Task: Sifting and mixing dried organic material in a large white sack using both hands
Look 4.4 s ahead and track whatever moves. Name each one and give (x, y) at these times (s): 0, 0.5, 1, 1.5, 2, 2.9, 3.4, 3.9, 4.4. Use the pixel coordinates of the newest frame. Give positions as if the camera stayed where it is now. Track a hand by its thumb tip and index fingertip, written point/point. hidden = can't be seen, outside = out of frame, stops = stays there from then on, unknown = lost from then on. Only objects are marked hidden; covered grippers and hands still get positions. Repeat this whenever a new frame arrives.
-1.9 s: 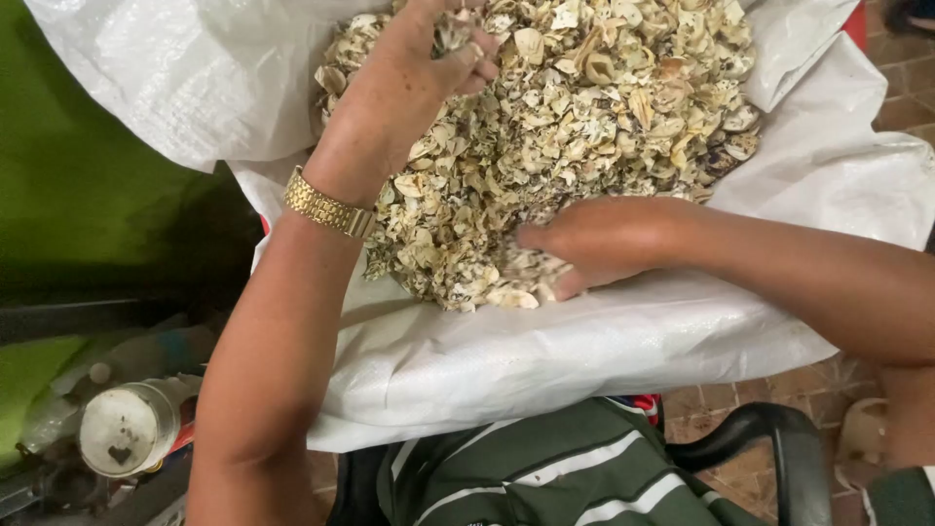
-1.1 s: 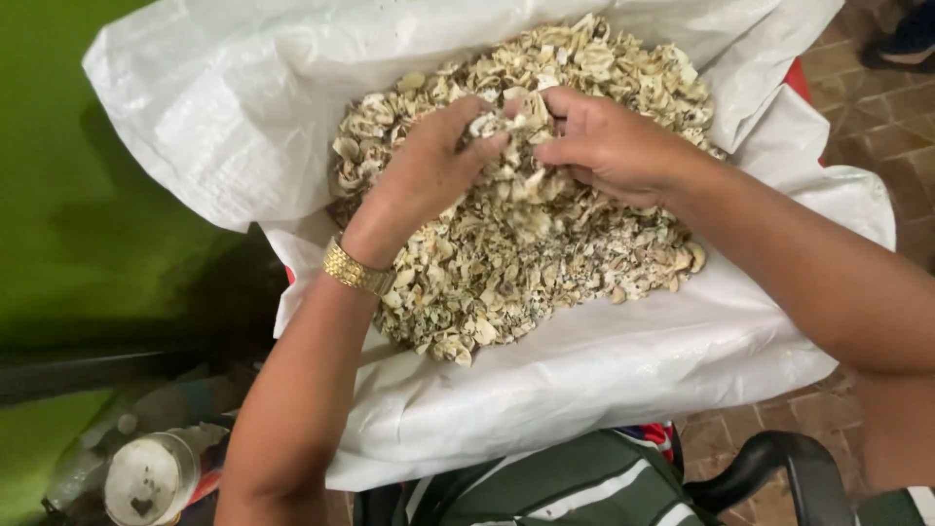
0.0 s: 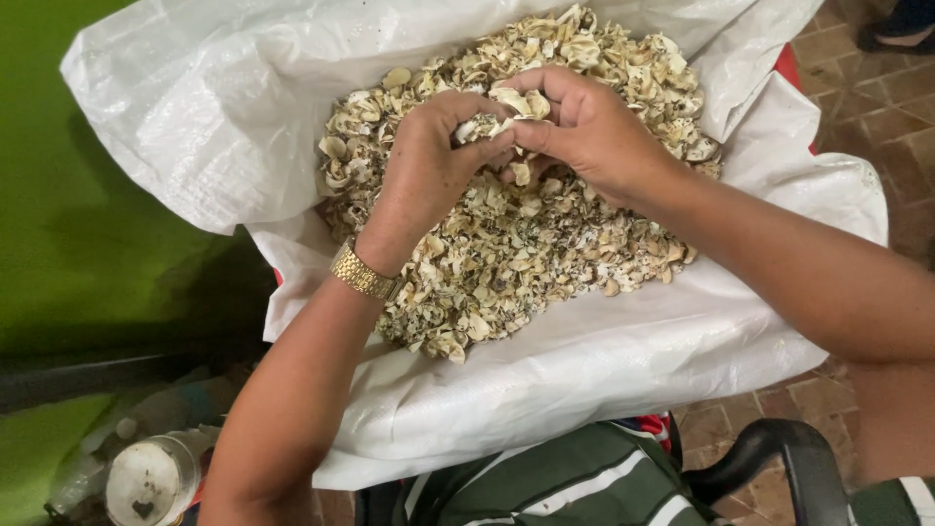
left hand: (510, 137)/(511, 125) (501, 129)/(505, 129) (453, 126)/(490, 124) (432, 76)/(440, 117) (458, 130)/(456, 119) (448, 88)/(449, 109) (455, 108)/(444, 134) (441, 92)/(444, 58) (463, 102)/(458, 134)
right hand: (515, 128)/(502, 91) (506, 130)/(487, 97) (511, 115)/(493, 78) (490, 207)/(483, 224) (527, 281)/(468, 298) (541, 180)/(526, 209) (536, 184)/(467, 169) (540, 172)/(470, 158) (506, 213)/(469, 213)

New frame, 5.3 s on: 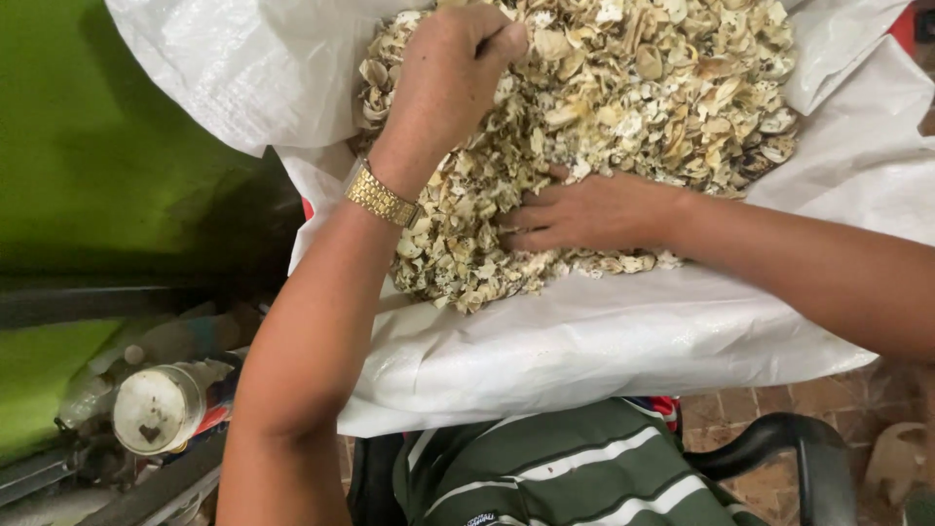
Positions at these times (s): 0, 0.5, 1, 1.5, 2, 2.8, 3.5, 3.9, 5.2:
left hand: (525, 30)/(486, 76) (523, 31)/(483, 72) (523, 31)/(479, 74) (528, 39)/(493, 84) (544, 48)/(507, 92) (562, 57)/(517, 96) (557, 50)/(558, 36) (587, 89)/(558, 64) (568, 55)/(562, 41)
right hand: (588, 224)/(509, 244) (540, 170)/(530, 163) (604, 121)/(543, 123) (557, 123)/(558, 133) (611, 213)/(613, 209) (563, 287)/(555, 240) (590, 67)/(590, 25) (562, 35)/(556, 42) (583, 92)/(553, 74)

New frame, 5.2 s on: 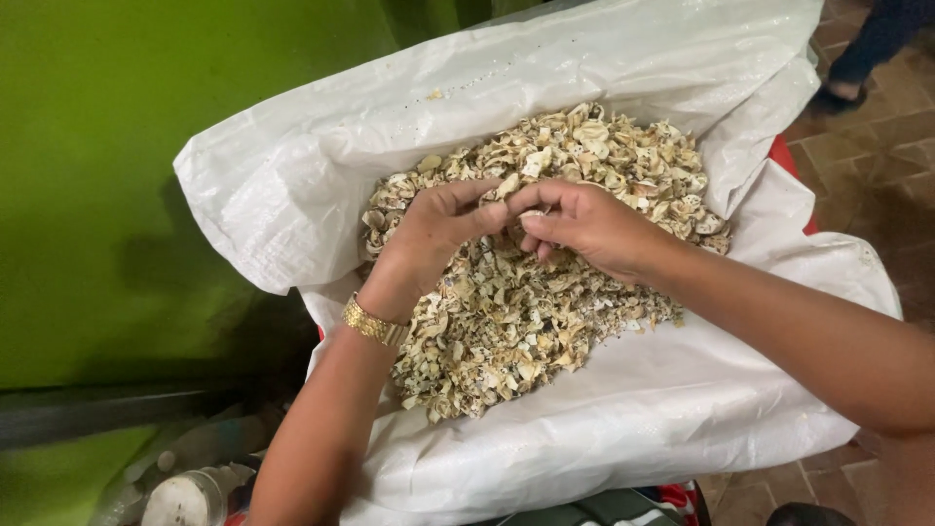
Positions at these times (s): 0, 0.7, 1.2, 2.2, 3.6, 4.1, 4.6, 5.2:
left hand: (510, 208)/(511, 192) (456, 178)/(464, 203) (443, 181)/(467, 176) (463, 250)/(459, 264) (470, 188)/(476, 219) (473, 195)/(469, 209) (462, 180)/(464, 192) (468, 186)/(470, 195)
right hand: (532, 226)/(510, 212) (548, 233)/(526, 239) (541, 256)/(515, 249) (540, 232)/(532, 238) (528, 235)/(543, 247) (531, 238)/(540, 240) (530, 307)/(510, 307) (520, 233)/(509, 218)

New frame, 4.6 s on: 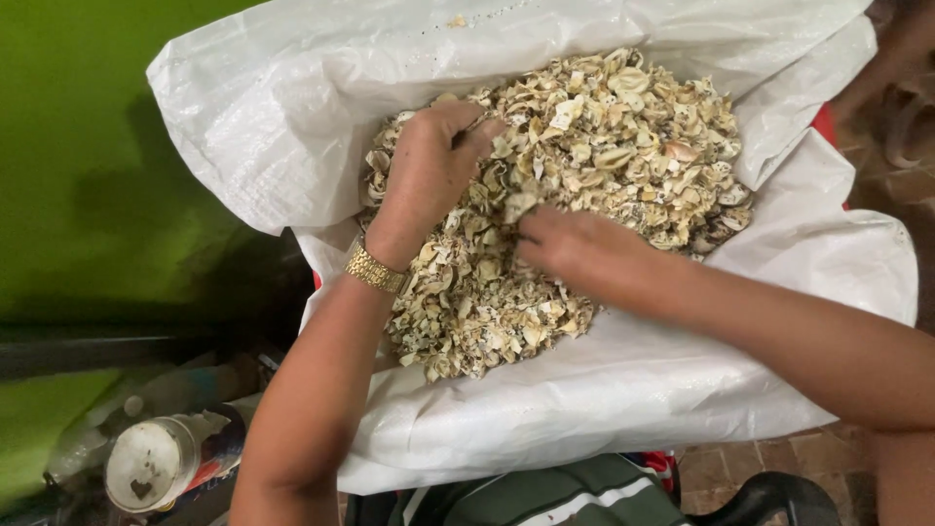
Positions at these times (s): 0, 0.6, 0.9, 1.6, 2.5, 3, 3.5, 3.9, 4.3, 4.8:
dried beige flakes: (541, 207) (543, 212) (546, 206) (540, 222) (528, 232) (532, 221) (528, 231) (529, 216) (525, 223) (527, 207)
left hand: (486, 124)/(486, 138) (493, 131)/(493, 142) (479, 93)/(471, 155) (495, 127)/(468, 165) (500, 122)/(489, 164) (517, 143)/(520, 151) (513, 146)/(519, 148) (520, 156)/(527, 158) (529, 191)/(531, 210) (573, 362)/(546, 327)
right hand: (546, 269)/(524, 268) (548, 187)/(537, 170) (511, 356)/(463, 332) (508, 255)/(497, 259) (618, 203)/(588, 163) (707, 245)/(716, 245) (661, 292)/(681, 265) (684, 268)/(710, 259) (637, 292)/(678, 258) (598, 286)/(616, 298)

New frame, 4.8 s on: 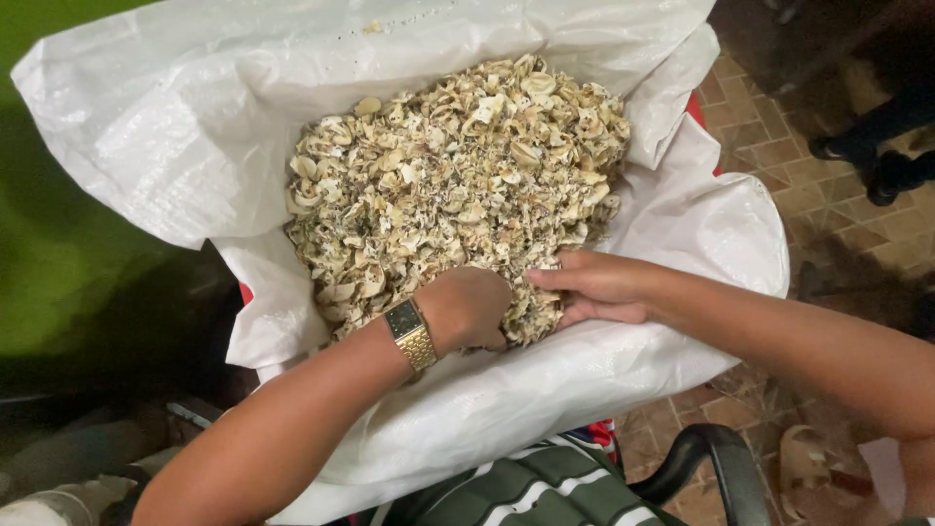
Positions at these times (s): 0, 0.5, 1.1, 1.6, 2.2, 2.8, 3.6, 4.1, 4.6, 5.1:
left hand: (516, 347)/(487, 319) (462, 235)/(426, 233) (393, 113)/(363, 107) (392, 152)/(375, 99) (389, 143)/(376, 101) (393, 149)/(374, 113) (394, 147)/(368, 145) (394, 148)/(368, 147) (393, 147)/(372, 143) (395, 147)/(379, 134)
right hand: (530, 271)/(547, 281) (480, 215)/(452, 238) (475, 169)/(473, 158) (498, 157)/(482, 146) (512, 144)/(514, 165) (503, 161)/(514, 176) (511, 139)/(507, 164) (504, 144)/(484, 146) (500, 149)/(539, 169) (505, 147)/(492, 137)

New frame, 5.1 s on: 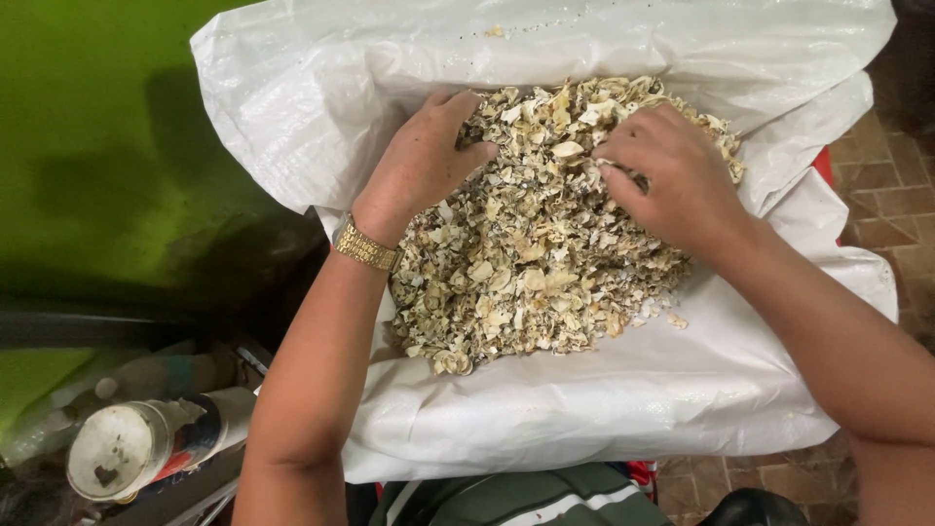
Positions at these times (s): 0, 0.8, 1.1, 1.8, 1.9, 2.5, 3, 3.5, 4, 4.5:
left hand: (496, 150)/(483, 135) (490, 154)/(489, 109) (494, 146)/(484, 108) (491, 149)/(485, 107) (491, 149)/(483, 107) (487, 139)/(493, 102) (479, 143)/(484, 103) (483, 136)/(486, 108) (483, 138)/(485, 109) (470, 135)/(480, 117)
right hand: (606, 168)/(595, 156) (582, 182)/(590, 198) (644, 187)/(621, 188) (633, 183)/(613, 172) (620, 174)/(614, 188) (525, 146)/(489, 117) (574, 200)/(564, 191) (553, 202)/(567, 230) (553, 233)/(555, 233) (502, 266)/(471, 194)

